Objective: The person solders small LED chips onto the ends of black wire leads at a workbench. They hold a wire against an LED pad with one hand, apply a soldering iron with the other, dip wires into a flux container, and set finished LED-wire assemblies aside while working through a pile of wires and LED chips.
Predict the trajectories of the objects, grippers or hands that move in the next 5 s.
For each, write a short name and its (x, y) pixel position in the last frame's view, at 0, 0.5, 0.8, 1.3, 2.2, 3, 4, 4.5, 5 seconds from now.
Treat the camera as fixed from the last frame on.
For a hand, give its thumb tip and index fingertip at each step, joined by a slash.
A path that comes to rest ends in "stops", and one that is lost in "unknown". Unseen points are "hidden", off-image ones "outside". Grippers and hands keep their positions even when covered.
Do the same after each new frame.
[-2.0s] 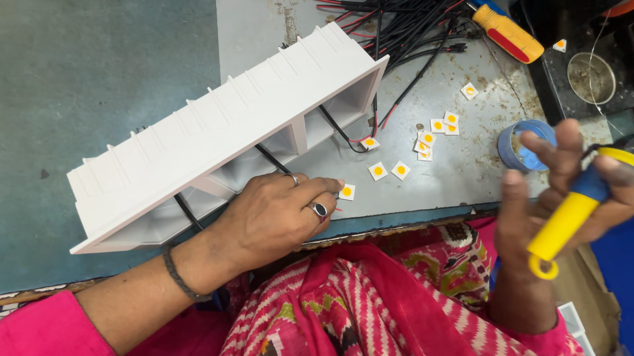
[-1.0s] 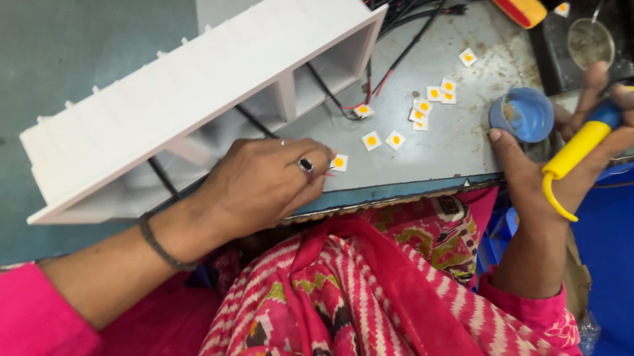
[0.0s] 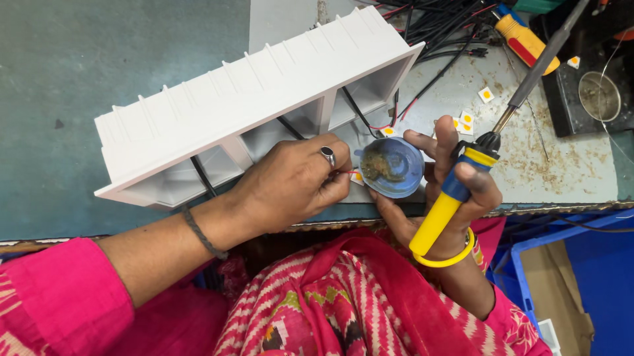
yellow and blue soldering iron: (477, 158) (468, 165) (464, 164) (588, 174) (633, 318) outside outside outside (624, 199)
blue flux container: (390, 167) (386, 170) (385, 170) (505, 158) (528, 158) stops
left hand: (346, 180)/(338, 169) (347, 181)/(338, 170) (346, 181)/(338, 168) (344, 181)/(338, 173) (360, 183)/(355, 173) (342, 192)/(336, 184) (341, 187)/(330, 180) (354, 185)/(346, 176) (359, 183)/(353, 174)
right hand: (374, 192)/(452, 173) (368, 192)/(441, 178) (367, 191)/(438, 178) (466, 173)/(578, 170) (568, 353)/(608, 305) outside outside outside outside/(633, 228)

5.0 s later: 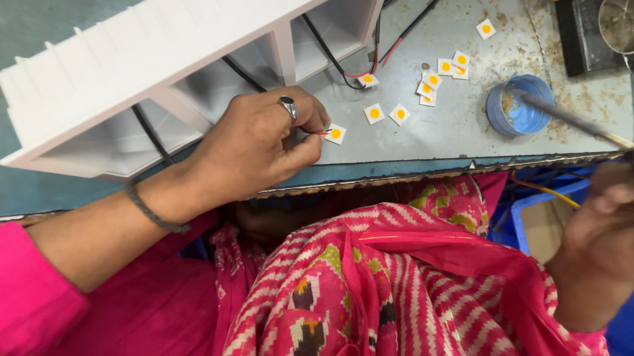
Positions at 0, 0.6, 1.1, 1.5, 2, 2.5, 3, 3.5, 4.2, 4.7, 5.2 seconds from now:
yellow and blue soldering iron: (619, 141) (527, 167) (469, 158) (443, 150) (438, 148) (433, 154) (418, 147) (532, 136) outside outside outside
white and yellow LED chip: (336, 133) (336, 133) (333, 128) (332, 125) (331, 125) (330, 125) (329, 116) (324, 118) (273, 160) (289, 151) (290, 151)
black wire lead with red tip: (247, 77) (257, 83) (254, 81) (252, 77) (251, 76) (250, 76) (253, 76) (245, 74) (203, 127) (218, 117) (215, 113)
left hand: (317, 138)/(310, 129) (314, 145)/(306, 136) (312, 142)/(324, 127) (316, 144)/(320, 129) (316, 144)/(317, 130) (315, 145)/(312, 133) (310, 138)/(308, 129) (302, 143)/(298, 136) (263, 171)/(278, 161) (274, 168)/(271, 160) (262, 170)/(266, 159)
right hand: (632, 190)/(625, 172) (561, 175)/(553, 172) (488, 154)/(506, 152) (453, 148)/(479, 138) (450, 142)/(468, 127) (433, 158)/(455, 140) (414, 150)/(429, 135) outside/(632, 156) outside outside outside

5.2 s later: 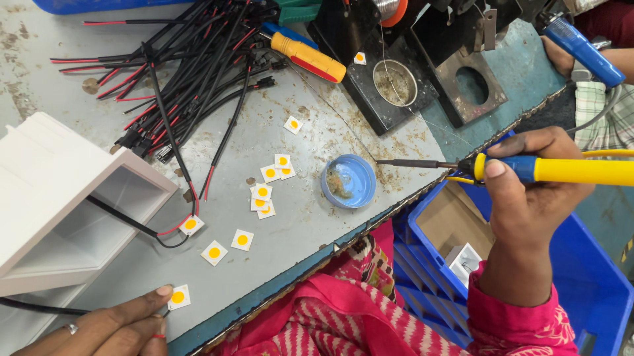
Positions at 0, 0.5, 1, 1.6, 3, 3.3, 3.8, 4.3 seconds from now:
yellow and blue soldering iron: (480, 167) (490, 232) (291, 306) (294, 294) (272, 248) (234, 259) (222, 251) (217, 261)
white and yellow LED chip: (178, 297) (186, 289) (170, 290) (171, 287) (181, 299) (191, 306) (168, 317) (159, 316)
black wire lead with red tip: (48, 309) (68, 296) (63, 293) (66, 290) (55, 299) (49, 297) (21, 309) (12, 321)
left hand: (148, 338)/(151, 321) (171, 329)/(159, 321) (165, 331)/(156, 316) (164, 324)/(149, 320) (160, 330)/(154, 322) (167, 326)/(163, 312) (158, 326)/(157, 313) (159, 339)/(146, 333)
right hand: (496, 158)/(505, 156) (469, 254)/(467, 233) (303, 313)/(306, 276) (307, 297)/(308, 267) (273, 282)/(265, 282) (226, 281)/(204, 302) (196, 302)/(189, 299) (187, 299)/(178, 309)

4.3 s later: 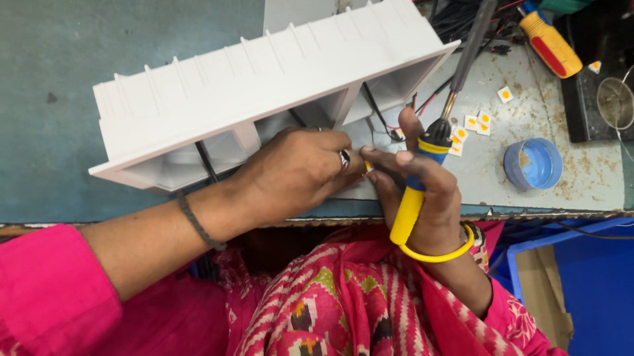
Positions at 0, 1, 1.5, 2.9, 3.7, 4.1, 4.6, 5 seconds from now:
yellow and blue soldering iron: (434, 148) (447, 142) (567, 181) (488, 203) (479, 207) (461, 208) (459, 207) outside
left hand: (360, 181)/(350, 174) (349, 184)/(346, 173) (354, 172)/(344, 169) (351, 177)/(344, 173) (348, 174)/(338, 177) (349, 175)/(335, 177) (348, 176)/(331, 179) (345, 184)/(337, 180)
right hand: (375, 171)/(405, 160) (374, 170)/(421, 152) (570, 216)/(581, 184) (484, 195)/(492, 190) (484, 200)/(493, 195) (470, 201)/(482, 194) (467, 197)/(480, 192) outside

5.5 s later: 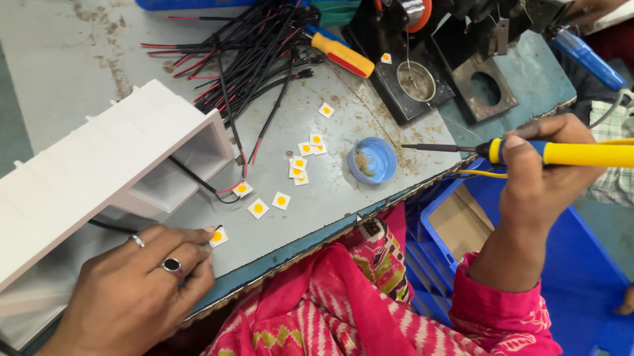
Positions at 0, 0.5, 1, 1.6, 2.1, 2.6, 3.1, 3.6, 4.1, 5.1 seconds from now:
yellow and blue soldering iron: (495, 151) (483, 147) (484, 145) (482, 145) (506, 196) (330, 222) (328, 220) (334, 219) (409, 182) (423, 149)
white three-compartment light housing: (104, 188) (104, 188) (104, 188) (104, 188) (104, 188) (104, 188) (104, 188) (104, 188) (104, 188) outside
white and yellow LED chip: (217, 236) (217, 237) (219, 235) (220, 234) (230, 224) (233, 216) (233, 216) (233, 216) (230, 219) (130, 225)
black wire lead with red tip: (114, 227) (114, 227) (115, 226) (116, 227) (134, 216) (137, 210) (136, 209) (135, 210) (131, 212) (51, 230)
left hand: (207, 264)/(204, 252) (207, 267)/(203, 255) (206, 264)/(203, 253) (208, 265)/(204, 256) (217, 253)/(208, 253) (218, 244)/(208, 240) (218, 243)/(207, 241) (219, 246)/(208, 243) (216, 249)/(211, 242) (1, 312)/(21, 248)
right hand: (519, 142)/(523, 145) (503, 133)/(508, 138) (502, 132)/(506, 139) (502, 132)/(505, 139) (488, 196)/(489, 194) (339, 218)/(350, 203) (338, 214)/(350, 200) (343, 213)/(357, 202) (434, 190)/(420, 186) (440, 176)/(418, 177)

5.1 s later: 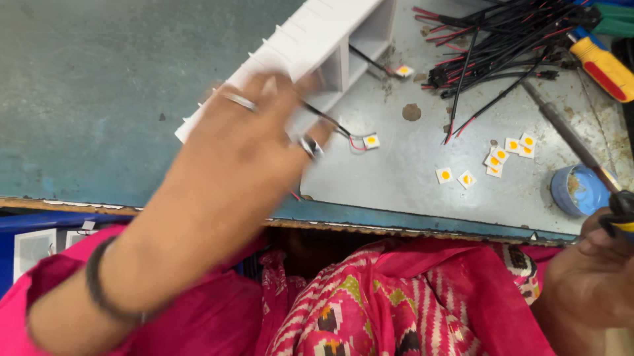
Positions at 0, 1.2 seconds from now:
yellow and blue soldering iron: (624, 218) outside
white three-compartment light housing: (302, 59) (297, 122)
black wire lead with red tip: (295, 196) (349, 153)
left hand: (284, 157)/(317, 125) (361, 167)/(365, 164)
right hand: (633, 258)/(592, 246) outside

